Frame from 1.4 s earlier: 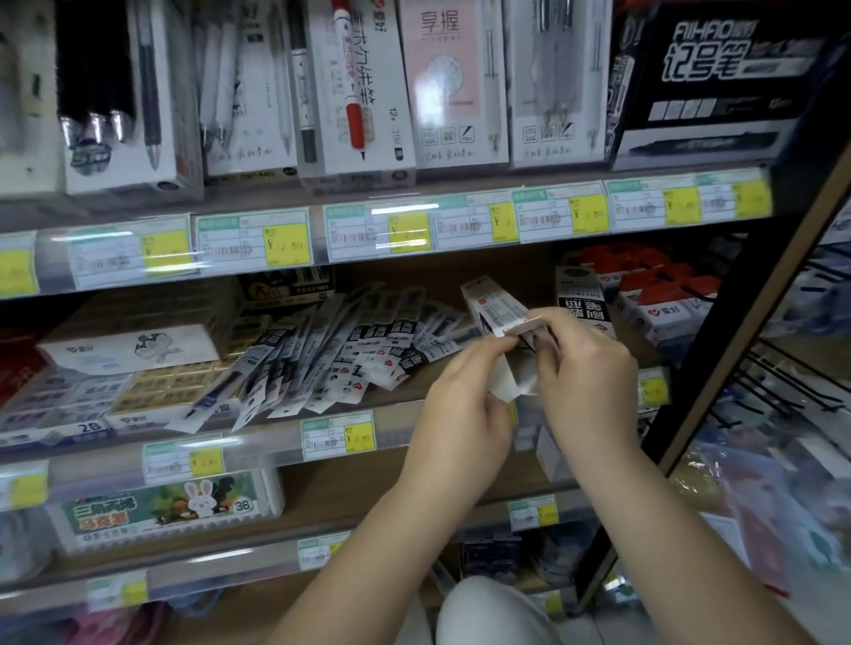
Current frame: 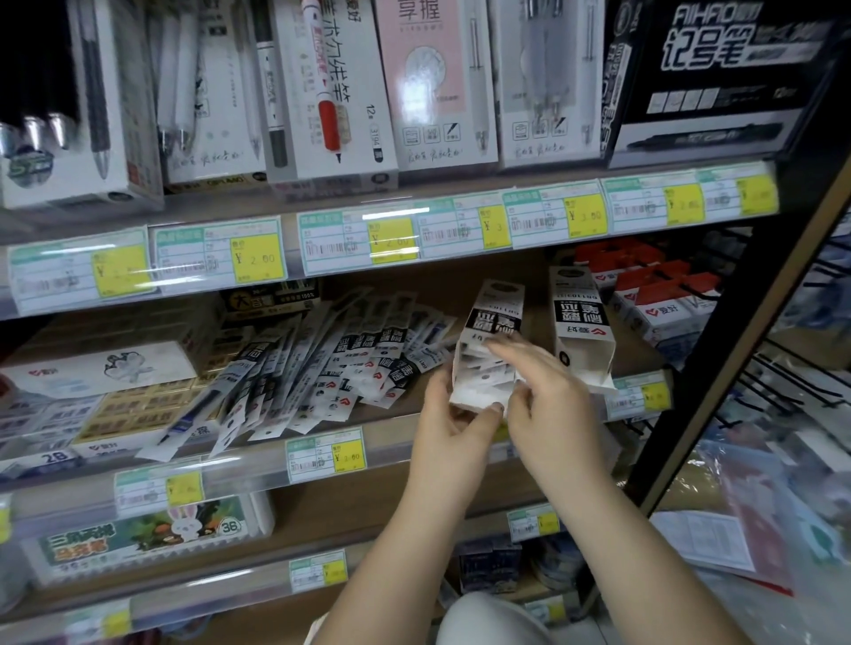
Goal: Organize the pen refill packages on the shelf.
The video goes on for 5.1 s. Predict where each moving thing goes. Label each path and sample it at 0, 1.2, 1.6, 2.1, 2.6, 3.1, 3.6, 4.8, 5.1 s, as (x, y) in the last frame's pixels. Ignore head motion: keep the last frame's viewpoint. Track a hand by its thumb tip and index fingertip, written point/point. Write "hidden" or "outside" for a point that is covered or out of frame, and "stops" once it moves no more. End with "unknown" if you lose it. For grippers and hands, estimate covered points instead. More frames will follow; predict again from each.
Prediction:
open white and black refill box: (488, 343) (496, 323) (481, 314) stops
bunch of pen refill packages: (379, 352) (381, 332) (379, 334) (379, 330) (384, 332) (401, 333) (411, 330) (423, 305) (439, 315)
left hand: (501, 402)/(484, 357) (403, 364)/(397, 356) (382, 386)/(387, 389) (389, 368)/(388, 370) (420, 366)/(398, 326) (398, 366)/(400, 364) (378, 366)/(386, 358) (338, 367)/(371, 320) (349, 361)/(376, 336)
right hand: (529, 389)/(489, 337) (521, 361)/(498, 326) (517, 365)/(494, 335) (499, 367)/(483, 341) (486, 362)/(473, 335) (483, 360)/(469, 335) (477, 363)/(469, 342) (467, 316)/(467, 309) (539, 249)/(444, 292)

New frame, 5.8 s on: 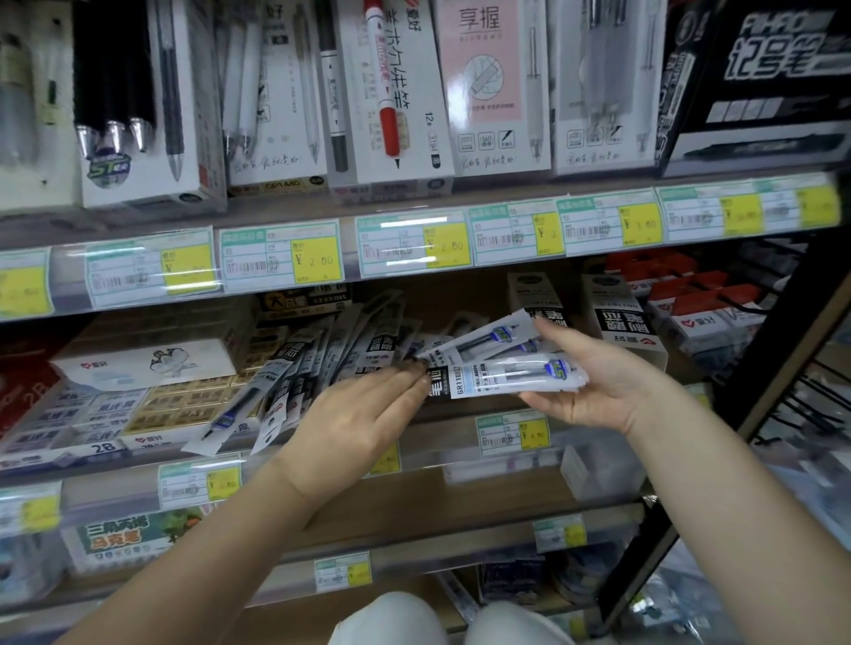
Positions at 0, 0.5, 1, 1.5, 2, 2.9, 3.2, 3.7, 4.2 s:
bunch of pen refill packages: (481, 366) (444, 359) (440, 348) (426, 385) (421, 381) (418, 380) (403, 390) (376, 397) (391, 403)
left hand: (406, 385)/(423, 369) (376, 347)/(400, 333) (467, 364)/(427, 341) (410, 377)/(426, 372) (402, 365)/(427, 360) (378, 371)/(404, 367) (377, 358)/(401, 363) (380, 371)/(401, 359) (376, 362)/(419, 369)
right hand: (526, 318)/(509, 345) (500, 341)/(496, 346) (504, 346)/(493, 356) (502, 387)/(489, 380) (491, 388)/(480, 383) (507, 400)/(494, 386) (476, 421)/(472, 408) (513, 403)/(516, 394) (446, 429)/(439, 410)

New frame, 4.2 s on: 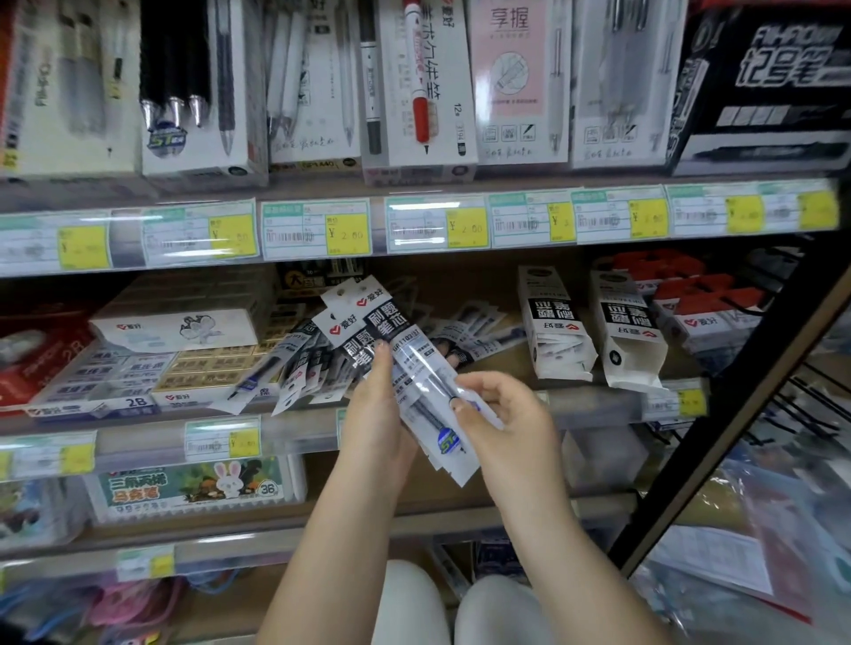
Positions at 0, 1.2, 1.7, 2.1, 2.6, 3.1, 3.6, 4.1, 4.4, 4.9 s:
bunch of pen refill packages: (404, 375) (373, 385) (379, 381) (383, 390) (401, 396) (393, 380) (349, 374) (353, 379) (371, 385) (425, 416)
left hand: (392, 337)/(430, 348) (382, 357)/(395, 357) (392, 356)/(409, 360) (406, 356)/(404, 363) (386, 331)/(408, 343) (405, 320)/(417, 332) (374, 332)/(366, 347) (377, 339)/(376, 353) (394, 342)/(397, 353) (403, 350)/(442, 364)
right hand: (454, 402)/(449, 382) (478, 333)/(448, 321) (451, 316)/(447, 302) (400, 284)/(412, 311) (397, 353)/(391, 342) (389, 340)/(396, 335) (444, 339)/(406, 309) (442, 303)/(420, 274) (438, 275)/(434, 278) (435, 334)/(427, 337)

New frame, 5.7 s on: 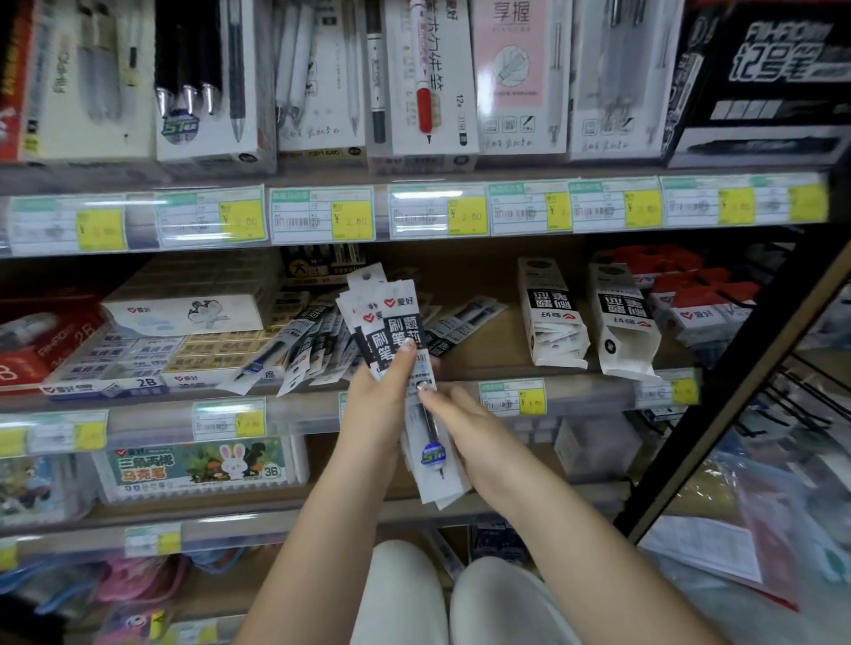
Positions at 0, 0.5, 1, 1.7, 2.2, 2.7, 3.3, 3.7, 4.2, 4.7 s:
bunch of pen refill packages: (408, 386) (427, 385) (430, 386) (432, 386) (434, 388) (431, 388) (431, 387) (438, 390) (439, 388) (426, 394)
left hand: (414, 341)/(429, 351) (405, 338)/(441, 365) (415, 358)/(439, 375) (399, 356)/(424, 375) (407, 362)/(424, 380) (420, 365)/(427, 372) (432, 368)/(430, 359) (428, 366)/(431, 366) (443, 374)/(434, 364) (450, 382)/(440, 362)
right hand: (413, 383)/(407, 384) (408, 429)/(399, 407) (408, 425)/(406, 407) (422, 421)/(412, 401) (427, 421)/(417, 402) (427, 428)/(421, 403) (433, 429)/(420, 405) (436, 420)/(426, 400) (435, 426)/(423, 404) (427, 442)/(411, 421)

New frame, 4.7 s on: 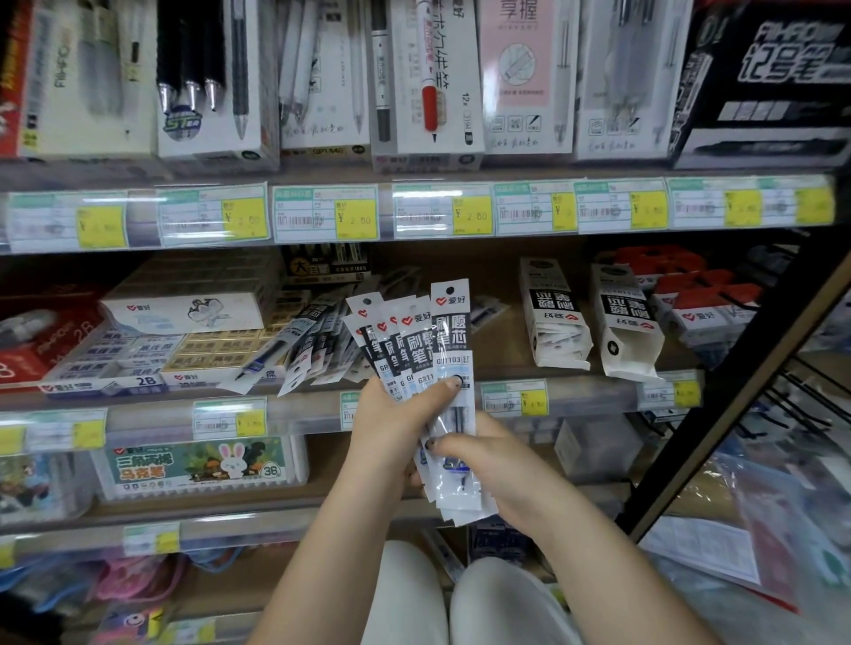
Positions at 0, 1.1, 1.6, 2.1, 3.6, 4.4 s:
bunch of pen refill packages: (428, 395) (556, 349) (559, 350) (569, 341) (541, 353) (552, 349)
left hand: (452, 383)/(443, 363) (436, 346)/(435, 335) (427, 337)/(436, 328) (417, 323)/(435, 312) (424, 343)/(427, 333) (411, 324)/(427, 304)
right hand: (429, 443)/(413, 422) (529, 376)/(521, 354) (532, 376)/(524, 352) (542, 370)/(537, 348) (522, 382)/(525, 372) (531, 378)/(528, 367)

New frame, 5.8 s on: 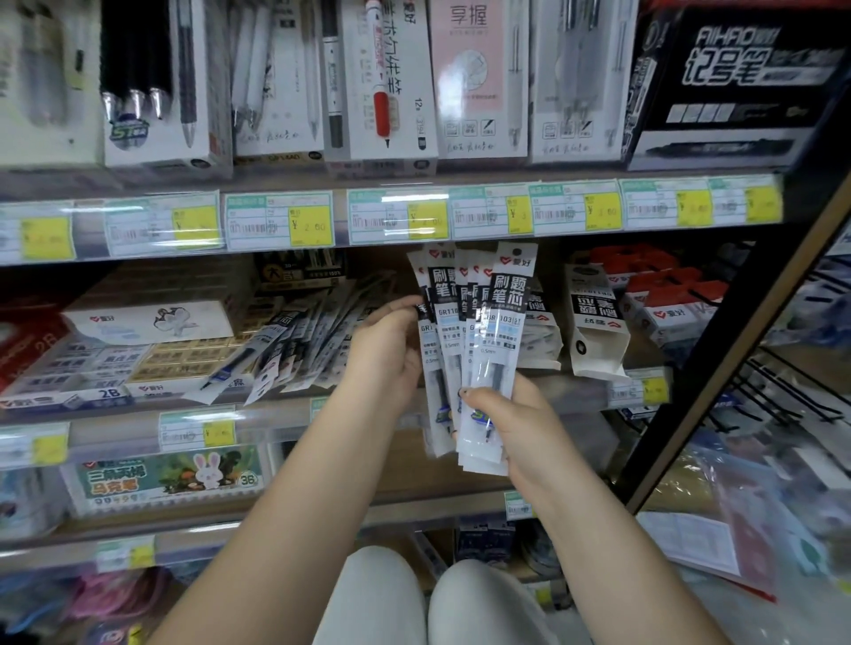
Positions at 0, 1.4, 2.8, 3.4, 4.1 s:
bunch of pen refill packages: (473, 355) (500, 355) (435, 378) (412, 400) (411, 430)
left hand: (417, 319)/(428, 303) (361, 336)/(366, 305) (362, 336)/(374, 318) (444, 348)/(431, 341) (437, 378)/(437, 379)
right hand: (458, 386)/(451, 361) (479, 385)/(476, 369) (433, 424)/(422, 403) (414, 448)/(396, 429) (429, 400)/(442, 413)

